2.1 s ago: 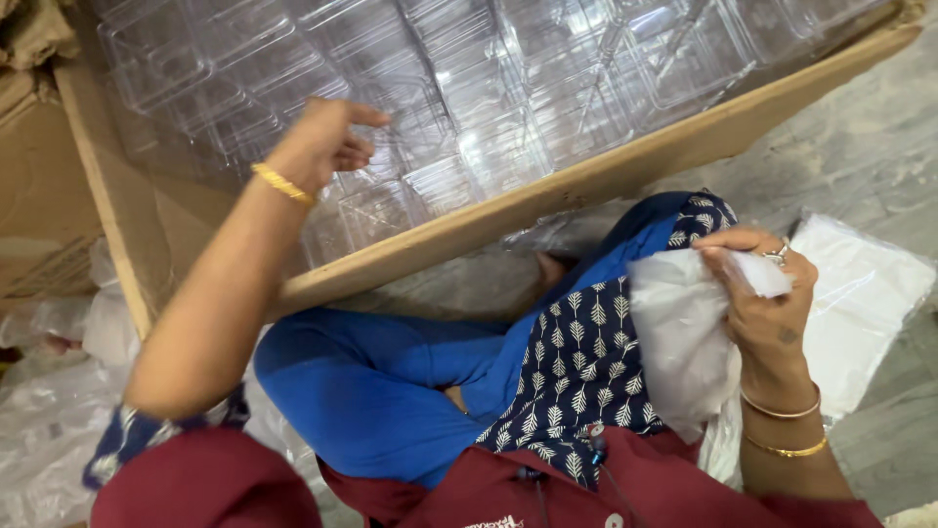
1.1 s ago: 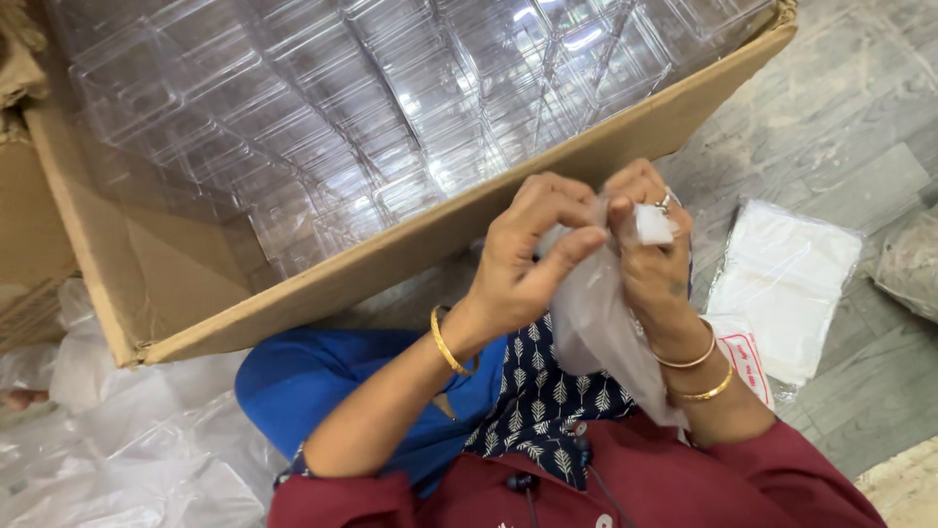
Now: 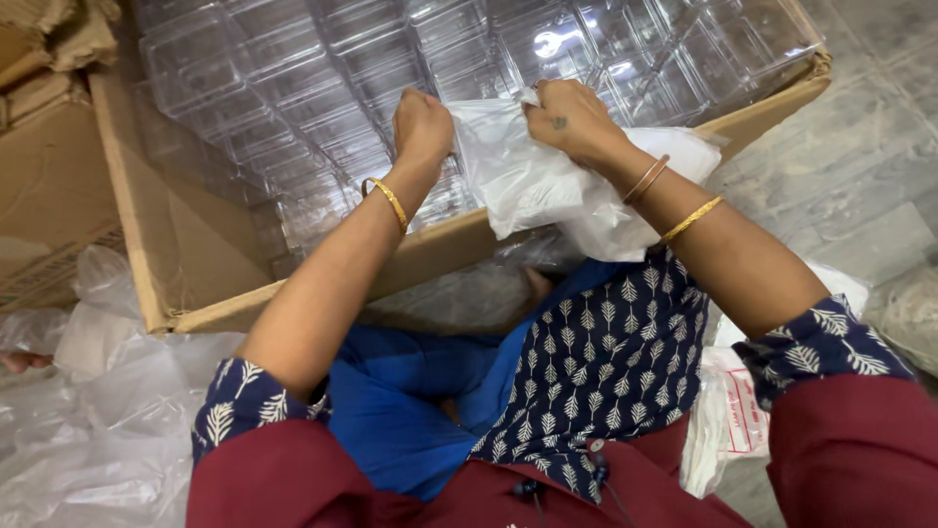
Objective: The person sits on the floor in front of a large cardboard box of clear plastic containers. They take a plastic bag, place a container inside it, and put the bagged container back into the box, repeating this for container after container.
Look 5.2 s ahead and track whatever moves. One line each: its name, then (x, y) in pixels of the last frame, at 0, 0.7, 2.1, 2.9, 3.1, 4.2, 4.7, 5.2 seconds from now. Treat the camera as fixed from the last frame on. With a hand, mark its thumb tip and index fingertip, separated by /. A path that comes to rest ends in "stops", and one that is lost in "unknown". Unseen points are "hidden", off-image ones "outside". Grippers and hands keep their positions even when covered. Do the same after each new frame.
bunch of thin white plastic bags: (630, 205) (626, 204) (635, 341) (607, 328) (607, 326) (626, 295) (592, 284) (590, 276)
clear plastic container: (491, 132) (514, 144) (178, 397) outside outside hidden hidden hidden
translucent plastic bag: (513, 161) (518, 145) (161, 396) outside outside hidden hidden hidden
clear plastic container: hidden hidden hidden (383, 224) (383, 224) (464, 93) (473, 103) (473, 103)
left hand: (428, 97)/(429, 99) (441, 101)/(439, 102) (98, 394)/(112, 391) (249, 208)/(248, 193) (353, 211)/(339, 187) (450, 58)/(443, 62) (580, 204)/(574, 198) (586, 222)/(575, 201)
right hand: (525, 107)/(540, 111) (561, 89)/(548, 68) (629, 277)/(635, 250) (600, 267)/(607, 265) (600, 259)/(612, 265) (644, 241)/(653, 217) (624, 178)/(622, 217) (616, 191)/(639, 180)

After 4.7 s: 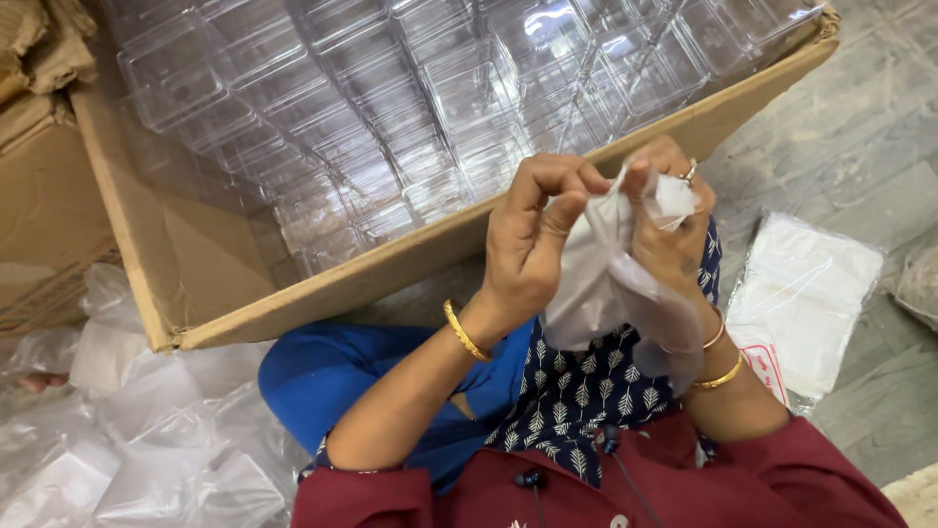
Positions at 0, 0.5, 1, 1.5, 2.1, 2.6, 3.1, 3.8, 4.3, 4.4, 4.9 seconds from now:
bunch of thin white plastic bags: (601, 271) (599, 264) (589, 276) (614, 267) (615, 181) (720, 348) (696, 354) (623, 340) (637, 332) (629, 330) (626, 335)
clear plastic container: (472, 91) (472, 91) (472, 91) (472, 91) (472, 91) (674, 302) (669, 333) (18, 454) hidden hidden hidden
translucent plastic bag: (633, 286) (621, 279) (608, 291) (555, 276) (489, 124) (706, 260) (679, 333) (23, 445) hidden hidden hidden
left hand: (585, 193)/(579, 187) (592, 209)/(579, 188) (600, 215)/(594, 205) (468, 179)/(458, 154) (435, 94)/(433, 95) (618, 240)/(625, 252) (637, 279)/(646, 280) (9, 503)/(38, 505) unknown
right hand: (629, 161)/(629, 200) (621, 175)/(645, 161) (627, 168)/(619, 179) (621, 158)/(639, 169) (531, 91)/(527, 87) (749, 259)/(749, 239) (693, 263)/(698, 266) (633, 287)/(617, 247) (642, 255)/(644, 262) (635, 258)/(637, 262) (620, 260)/(629, 269)

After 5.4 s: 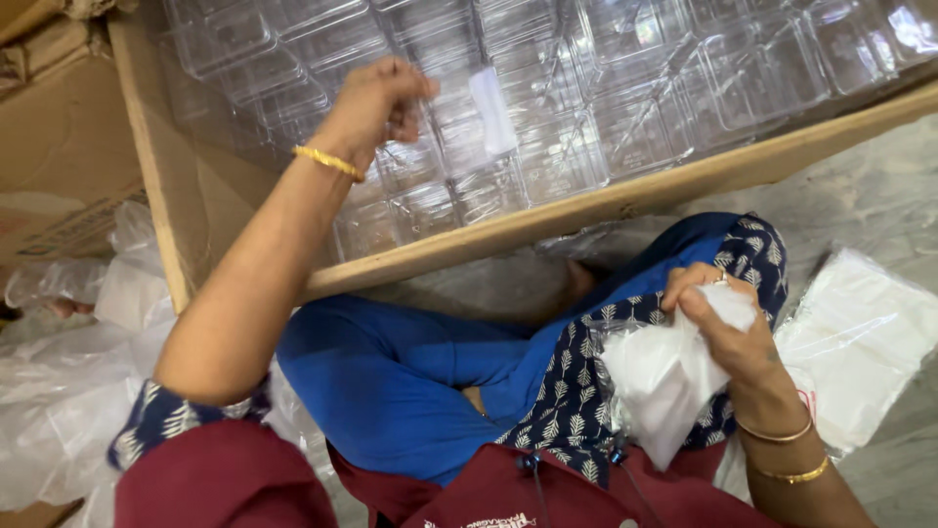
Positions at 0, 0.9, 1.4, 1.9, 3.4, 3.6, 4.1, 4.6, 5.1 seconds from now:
bunch of thin white plastic bags: (667, 374) (646, 319) (645, 327) (639, 356) (687, 251) (789, 389) (738, 394) (682, 369) (680, 355)
clear plastic container: (469, 120) (651, 57) (651, 57) (651, 57) (631, 163) (769, 330) (739, 427) (79, 318) hidden
translucent plastic bag: hidden (671, 343) (663, 352) (658, 363) (717, 135) (823, 311) (735, 413) (79, 317) hidden
left hand: (441, 92)/(428, 93) (652, 242)/(648, 221) (639, 264)/(620, 221) (665, 303)/(654, 285) (569, 149)/(564, 142) (701, 273)/(697, 273) (704, 336)/(714, 346) (72, 372)/(80, 372) (18, 425)/(15, 420)
right hand: (682, 299)/(672, 304) (688, 238)/(689, 228) (680, 234)/(705, 234) (703, 232)/(698, 237) (761, 187)/(805, 106) (882, 344)/(937, 287) (736, 304)/(733, 293) (674, 305)/(672, 293) (697, 249)/(701, 268)

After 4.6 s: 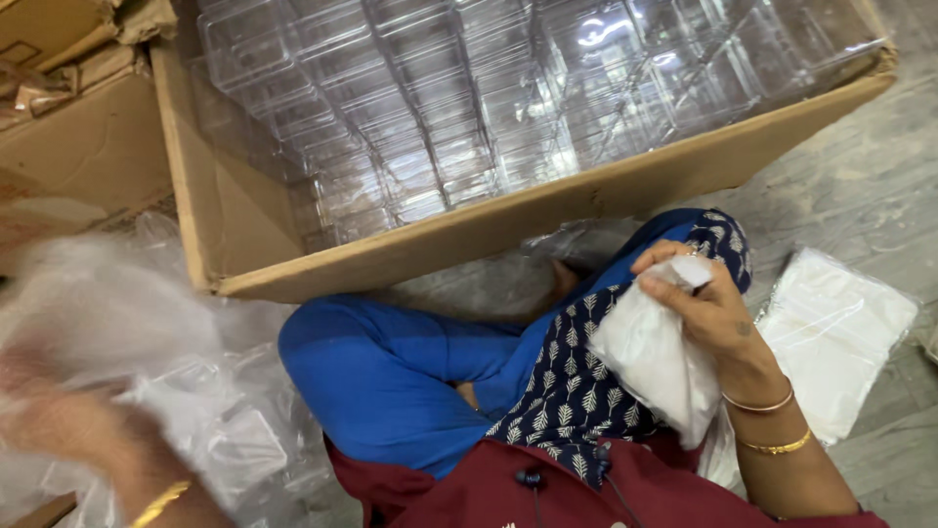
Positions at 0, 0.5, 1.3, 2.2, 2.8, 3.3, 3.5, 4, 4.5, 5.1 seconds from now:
bunch of thin white plastic bags: (657, 345) (653, 331) (644, 337) (644, 328) (641, 330) (643, 331) (638, 325) (638, 331) (639, 339) (565, 371)
clear plastic container: hidden hidden hidden hidden hidden hidden hidden (309, 212) (295, 202) (545, 285)
left hand: (85, 358)/(91, 361) (30, 407)/(27, 404) (355, 251)/(328, 235) (330, 221)/(297, 194) (323, 205)/(306, 191) (329, 220)/(302, 188) (327, 222)/(300, 193) (318, 213)/(280, 198) (295, 213)/(256, 179) (499, 337)/(497, 249)
right hand: (645, 286)/(643, 275) (661, 233)/(667, 251) (642, 259)/(639, 263) (619, 255)/(624, 260) (622, 261)/(623, 263) (618, 256)/(620, 262) (622, 262)/(622, 262) (614, 257)/(618, 264) (607, 268)/(613, 271) (542, 359)/(586, 218)

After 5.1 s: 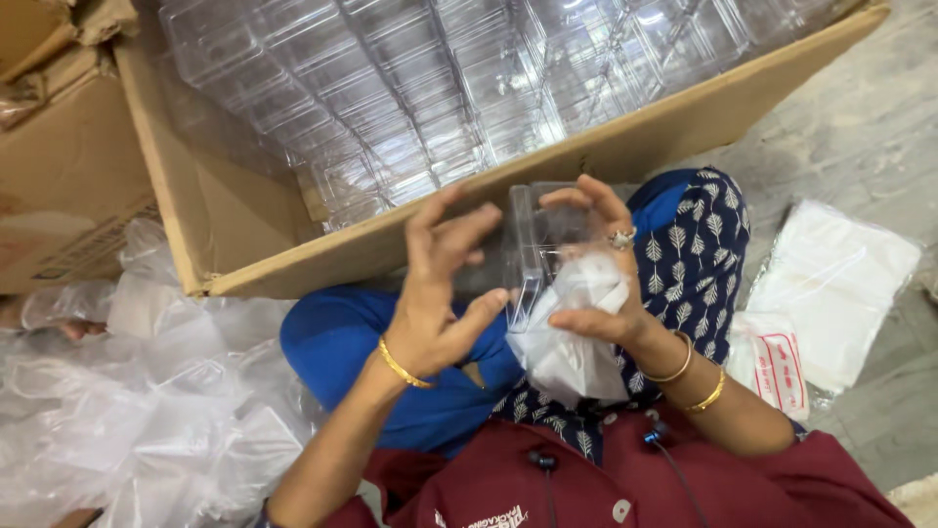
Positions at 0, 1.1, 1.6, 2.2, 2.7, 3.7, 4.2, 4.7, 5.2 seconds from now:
bunch of thin white plastic bags: (572, 334) (576, 388) (581, 396) (633, 305) (651, 256) (623, 274) (680, 137) (705, 159) (706, 294)
clear plastic container: (545, 249) (542, 294) (552, 304) (577, 44) outside outside outside (676, 93) (691, 337)
translucent plastic bag: hidden hidden hidden hidden hidden (624, 227) (615, 43) (693, 95) (697, 327)
left hand: (503, 307)/(494, 219) (565, 375)/(505, 258) (574, 393)/(517, 274) (593, 101)/outside (660, 14)/outside (610, 122)/(598, 115) outside (586, 73)/(587, 73) (637, 285)/(619, 303)
right hand: (548, 325)/(581, 179) (554, 369)/(582, 234) (554, 392)/(584, 271) (677, 247)/(662, 202) (673, 187)/(699, 189) (720, 120)/(689, 158) outside (739, 21)/(705, 17) (713, 201)/(702, 220)

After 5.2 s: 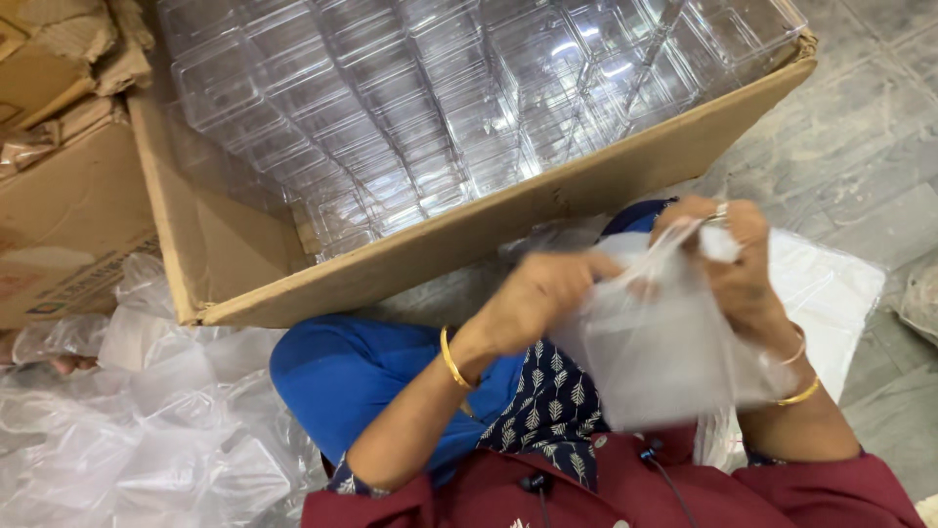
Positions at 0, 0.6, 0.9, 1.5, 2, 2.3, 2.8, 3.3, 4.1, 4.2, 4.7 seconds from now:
bunch of thin white plastic bags: (674, 315) (626, 298) (636, 313) (611, 306) (605, 300) (612, 303) (548, 289) (535, 332) (558, 378) (564, 378) (575, 379)
clear plastic container: (652, 352) (20, 387) (39, 460) hidden hidden hidden hidden hidden hidden hidden hidden
translucent plastic bag: (663, 345) (18, 381) (33, 461) (0, 434) hidden hidden hidden hidden hidden hidden hidden
clear plastic container: hidden hidden hidden hidden (340, 221) (327, 213) (474, 266) (491, 300) (523, 286) (519, 286) (535, 295)
left hand: (597, 302)/(584, 321) outside outside (292, 191)/(290, 208) (334, 214)/(314, 217) (320, 200)/(312, 204) (446, 259)/(445, 242) (426, 273)/(436, 257) (525, 333)/(494, 269) (519, 365)/(485, 272) (519, 382)/(491, 262)
right hand: (673, 228)/(667, 247) (628, 237)/(621, 212) (638, 208)/(640, 215) (632, 248)/(618, 238) (601, 247)/(596, 244) (589, 259)/(591, 243) (479, 322)/(515, 205) (501, 346)/(586, 297) (557, 343)/(571, 227) (556, 342)/(574, 225) (568, 354)/(576, 234)

